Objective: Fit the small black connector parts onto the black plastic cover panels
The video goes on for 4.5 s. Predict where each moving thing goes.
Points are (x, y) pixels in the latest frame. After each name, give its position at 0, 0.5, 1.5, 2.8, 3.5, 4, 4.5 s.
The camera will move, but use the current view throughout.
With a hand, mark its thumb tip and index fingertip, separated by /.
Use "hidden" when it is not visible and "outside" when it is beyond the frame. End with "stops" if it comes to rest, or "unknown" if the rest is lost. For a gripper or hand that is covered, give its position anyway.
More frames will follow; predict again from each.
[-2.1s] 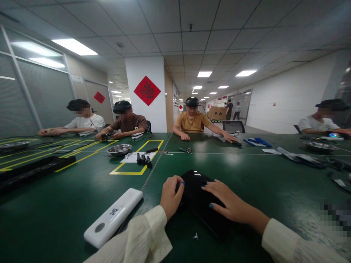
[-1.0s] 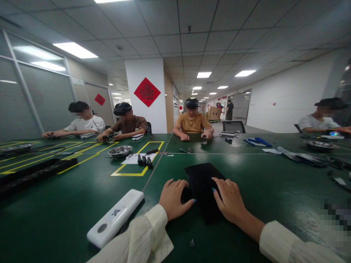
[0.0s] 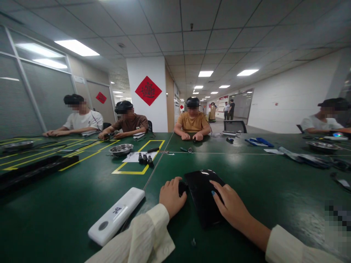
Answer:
glossy black plastic cover panel: (205, 196) (207, 196) (209, 195) (209, 195) (209, 195) (209, 195) (212, 198)
small black connector with clear base: (183, 188) (182, 188) (202, 192) (225, 171) (217, 174) (211, 175) (210, 175)
left hand: (184, 193)/(182, 181) (180, 195)/(178, 173) (199, 211)/(207, 217) (207, 247)/(187, 227) (206, 243)/(190, 234) (206, 225)/(195, 222) (196, 192)/(190, 204)
right hand: (214, 193)/(210, 182) (216, 192)/(211, 183) (214, 206)/(203, 194) (222, 177)/(231, 166) (217, 181)/(219, 166) (212, 180)/(211, 170) (213, 177)/(211, 171)

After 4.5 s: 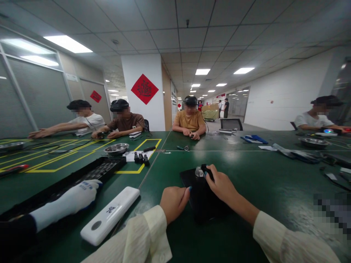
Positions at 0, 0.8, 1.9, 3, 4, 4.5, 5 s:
glossy black plastic cover panel: (203, 194) (209, 189) (191, 199) (182, 196) (184, 198) (186, 193) (191, 197)
small black connector with clear base: (205, 172) (215, 175) hidden (199, 193) (201, 192) (201, 189) hidden
left hand: (190, 190)/(185, 202) (185, 186)/(180, 201) (181, 179)/(180, 193) (181, 183)/(181, 197) unknown
right hand: (208, 174)/(206, 169) (223, 168)/(220, 171) (204, 192)/(199, 183) (202, 196)/(202, 186) (203, 193)/(202, 185) (204, 189)/(202, 182) (201, 201)/(198, 196)

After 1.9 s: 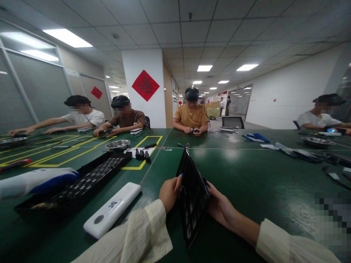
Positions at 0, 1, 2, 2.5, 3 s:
glossy black plastic cover panel: (193, 196) (184, 193) (186, 195) (187, 190) (192, 194)
right hand: (205, 189)/(200, 180) (203, 193)/(202, 183) (204, 190)/(203, 182) (205, 186)/(203, 179) (201, 197)/(198, 192)

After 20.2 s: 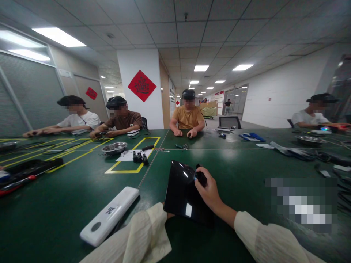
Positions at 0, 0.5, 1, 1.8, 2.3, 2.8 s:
small black connector with clear base: (200, 178) (197, 178) (198, 178) (192, 179) stops
right hand: (196, 180)/(196, 172) (194, 182)/(191, 173) (195, 183)/(191, 173) (192, 188)/(192, 168) (172, 237)/(165, 211) (213, 178)/(212, 166)

